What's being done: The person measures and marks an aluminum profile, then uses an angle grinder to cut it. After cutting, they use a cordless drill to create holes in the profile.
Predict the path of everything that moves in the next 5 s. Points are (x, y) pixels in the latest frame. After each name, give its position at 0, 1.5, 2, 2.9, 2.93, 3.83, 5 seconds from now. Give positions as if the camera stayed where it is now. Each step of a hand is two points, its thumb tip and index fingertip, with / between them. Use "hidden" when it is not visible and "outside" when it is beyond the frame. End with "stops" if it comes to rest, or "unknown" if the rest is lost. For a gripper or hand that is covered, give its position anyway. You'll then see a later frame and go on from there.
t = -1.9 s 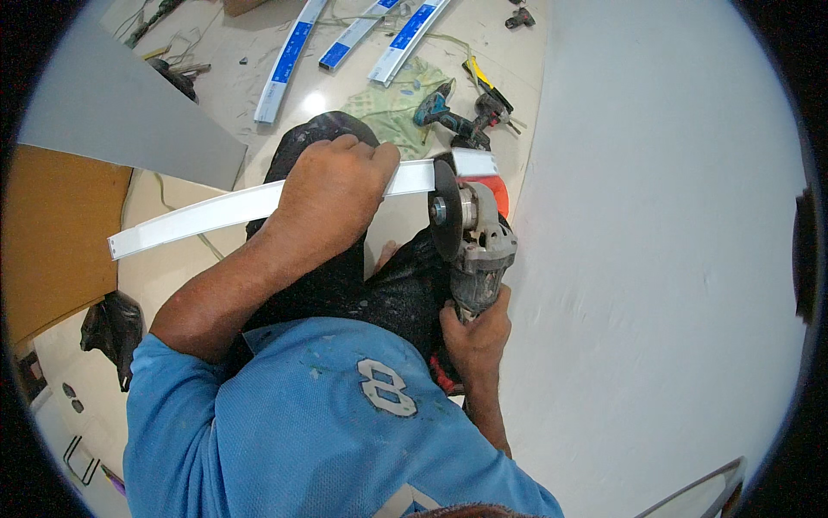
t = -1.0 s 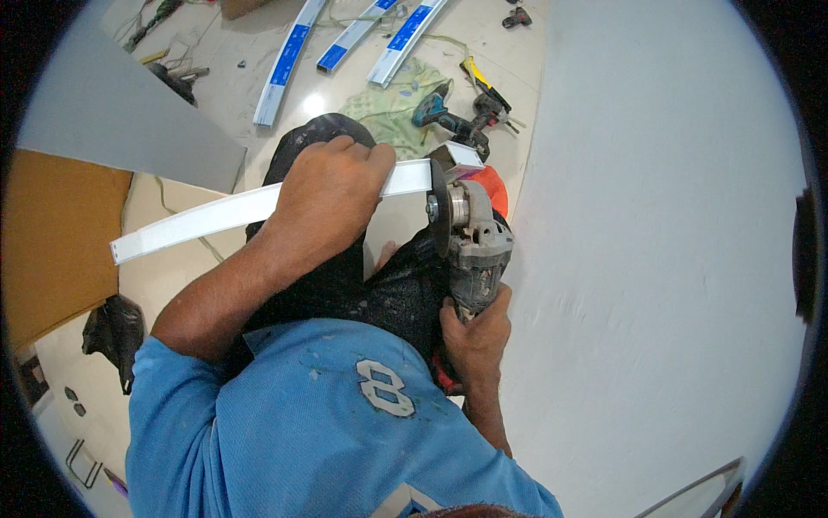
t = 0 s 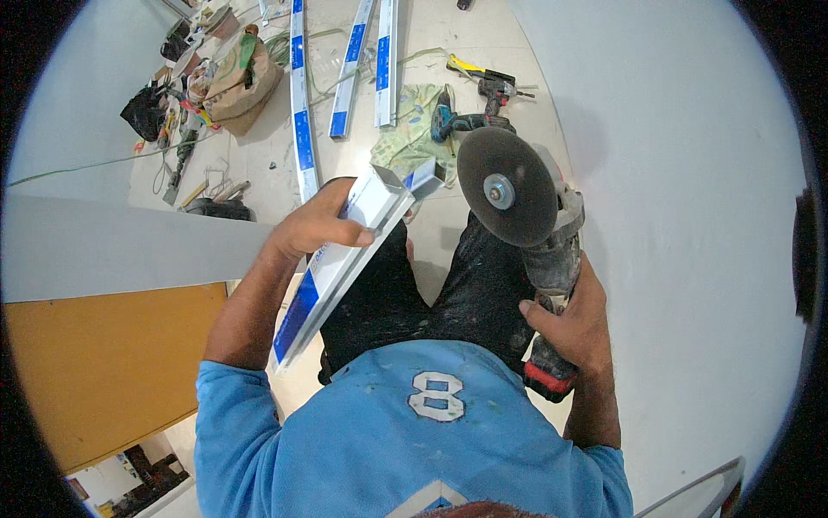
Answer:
cordless angle grinder: (550, 256) (505, 252) (497, 250) (591, 270) (592, 276) (532, 333) (536, 303)
long white aluminum profile with blue film: (339, 256) (324, 246) (320, 243) (327, 232) (328, 229) (291, 231) (259, 123)
left hand: (369, 242)/(380, 192) (366, 247)/(346, 220) (362, 245)/(344, 217) (356, 250)/(319, 201) (353, 250)/(315, 201) (333, 213)/(308, 185) (303, 121)/(246, 86)
right hand: (524, 304)/(549, 263) (508, 296)/(534, 256) (500, 293)/(527, 250) (562, 300)/(587, 267) (562, 307)/(584, 272) (518, 341)/(521, 337) (517, 316)/(519, 310)

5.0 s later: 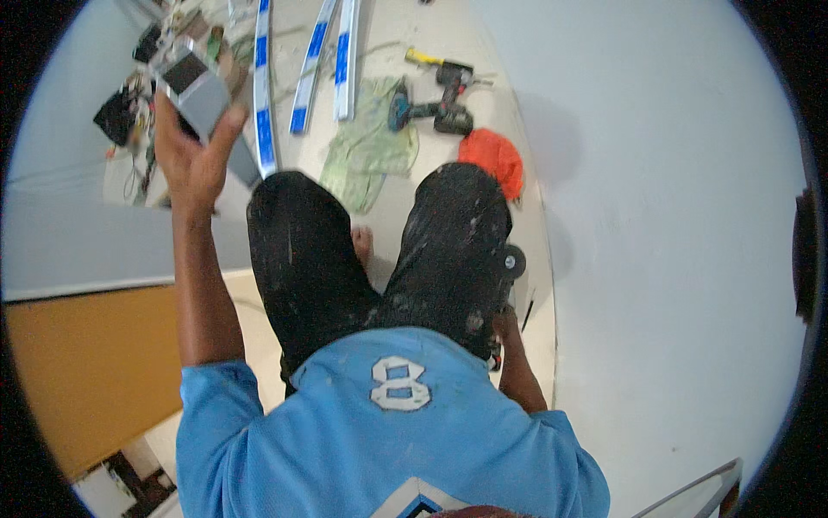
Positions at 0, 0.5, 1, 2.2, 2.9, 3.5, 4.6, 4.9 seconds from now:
long white aluminum profile with blue film: (211, 114) (270, 141) (317, 165) (395, 124) (324, 162) stops
short aluminum profile piece: hidden (386, 304) (386, 304) (417, 45) (390, 27) (275, 19) (217, 133) (203, 157)
right hand: (488, 306)/(490, 300) (479, 267)/(478, 256) (398, 302)/(389, 292) (454, 128)/(449, 78) (423, 112)/(435, 46) (355, 104)/(363, 54) (355, 140)/(366, 109) (349, 139)/(352, 104)

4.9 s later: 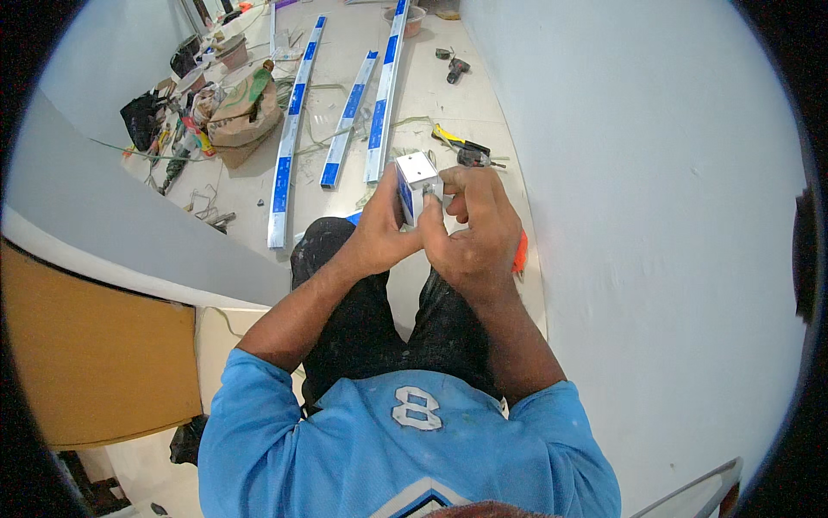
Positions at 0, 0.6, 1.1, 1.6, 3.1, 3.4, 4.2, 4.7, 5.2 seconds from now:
long white aluminum profile with blue film: (352, 219) (352, 219) (352, 219) (352, 219) (340, 152) (373, 189) (361, 136) (337, 172) (347, 178)
short aluminum profile piece: (418, 188) (418, 214) (405, 198) (462, 212) (510, 214) (533, 227) (542, 247) (442, 197) (411, 179)
left hand: (438, 225)/(420, 155) (430, 223)/(443, 196) (403, 179)/(429, 186) (490, 253)/(463, 211) (349, 168)/(355, 158) (400, 203)/(402, 197) (320, 188)/(304, 157) (333, 226)/(313, 221) (333, 246)/(310, 231)
right hand: (433, 203)/(445, 178) (455, 199)/(464, 178) (454, 213)/(455, 196) (470, 246)/(485, 217) (516, 224)/(517, 224) (537, 240)/(540, 232) (540, 261)/(542, 256) (445, 219)/(453, 211) (411, 208)/(423, 196)

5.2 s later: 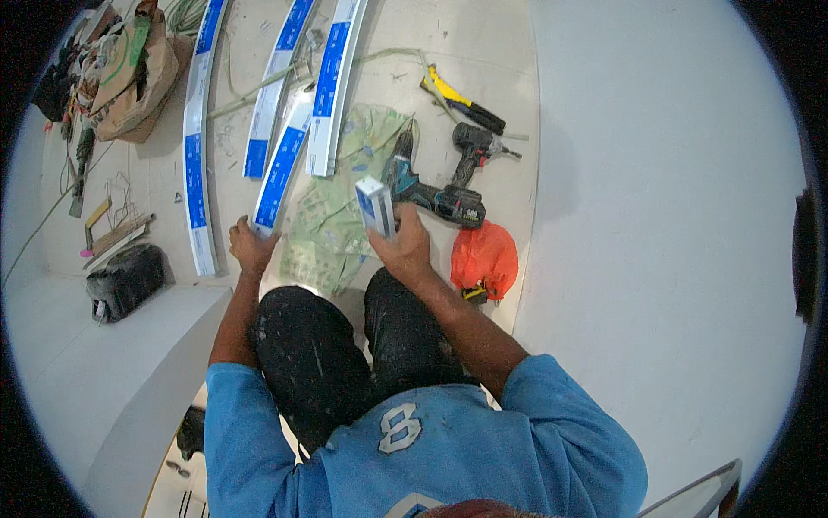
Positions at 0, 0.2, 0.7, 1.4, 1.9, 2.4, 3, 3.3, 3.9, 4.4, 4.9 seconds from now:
long white aluminum profile with blue film: (283, 162) (276, 182) stops
short aluminum profile piece: (376, 207) (376, 194) (376, 194) (348, 207) (347, 208) (346, 193) (346, 193) (346, 193) (346, 193) (352, 194) (355, 199)
black and grey impact driver: (471, 154) (471, 154) (471, 154) (468, 156) (507, 214) (505, 290) (487, 264) (489, 268) (471, 282) (410, 244) (384, 232)
small metal screw: hidden hidden hidden hidden hidden hidden (421, 157) (419, 171) (401, 179) (370, 196) hidden
left hand: (276, 235)/(246, 218) (296, 217)/(285, 198) (375, 199)/(356, 186) (348, 204)/(341, 204) (344, 209)/(328, 203) (427, 111)/(432, 103) (414, 140)/(426, 146) (405, 151)/(423, 157) (386, 183)/(404, 187) (363, 201)/(344, 194) (366, 209)/(348, 200)
right hand: (374, 230)/(394, 209) (365, 220)/(389, 199) (402, 220)/(417, 194) (452, 164)/(470, 163) (482, 215)/(493, 212) (473, 306)/(480, 283) (452, 276)/(457, 255) (444, 285)/(448, 262) (444, 290)/(444, 266) (389, 269)/(397, 235) (372, 252)/(382, 214)

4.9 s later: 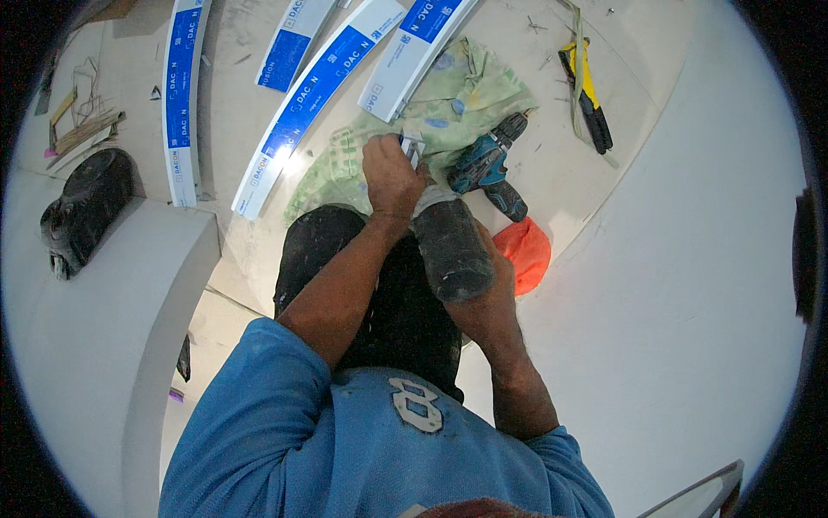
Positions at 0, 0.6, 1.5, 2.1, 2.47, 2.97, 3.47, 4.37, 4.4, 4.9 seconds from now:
short aluminum profile piece: (410, 152) (412, 150) (414, 149) (415, 149) (415, 148) (416, 148) (414, 160) (407, 187) stops
black and grey impact driver: (452, 247) (441, 246) (443, 245) (454, 238) (456, 243) (482, 212) (502, 245) (507, 285) stops
left hand: (415, 159)/(397, 144) (404, 153)/(397, 145) (423, 161)/(400, 141) (415, 164)/(402, 145) (414, 165)/(404, 148) (428, 179)/(403, 151) (441, 151)/(428, 118) (428, 99)/(427, 92) (428, 102)/(428, 96) (433, 102)/(429, 94)
right hand: (428, 266)/(454, 215) (418, 270)/(453, 208) (420, 267)/(453, 209) (435, 261)/(448, 220) (431, 270)/(456, 213) (457, 230)/(470, 200) (475, 264)/(490, 234) (475, 295)/(480, 278) (476, 296)/(481, 279) (468, 306)/(483, 275)

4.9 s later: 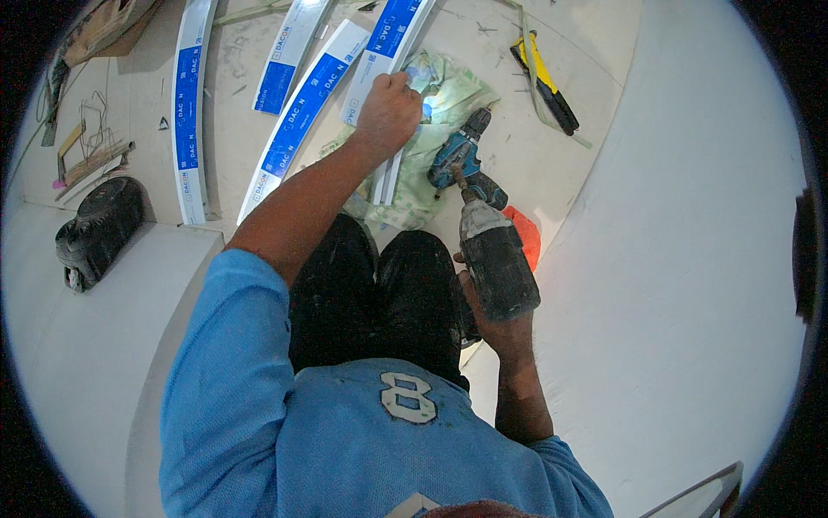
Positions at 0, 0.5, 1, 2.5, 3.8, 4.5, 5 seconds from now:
short aluminum profile piece: (386, 179) (386, 179) (386, 179) (392, 157) (393, 153) (390, 160) (391, 163)
black and grey impact driver: (497, 260) (509, 269) (507, 267) (430, 241) (428, 234) (434, 249) (429, 261)
small metal screw: hidden (417, 122) (426, 162) (404, 167) (405, 152) (403, 171) (400, 170)
left hand: (407, 112)/(403, 105) (413, 125)/(417, 118) (412, 162)/(424, 159) (393, 163)/(407, 169) (395, 155)/(416, 157) (394, 165)/(413, 174) (397, 168)/(416, 178)
right hand: (460, 287)/(470, 256) (468, 286)/(473, 262) (460, 286)/(464, 259) (416, 256)/(429, 214) (410, 257)/(425, 209) (415, 269)/(434, 223) (414, 280)/(436, 229)

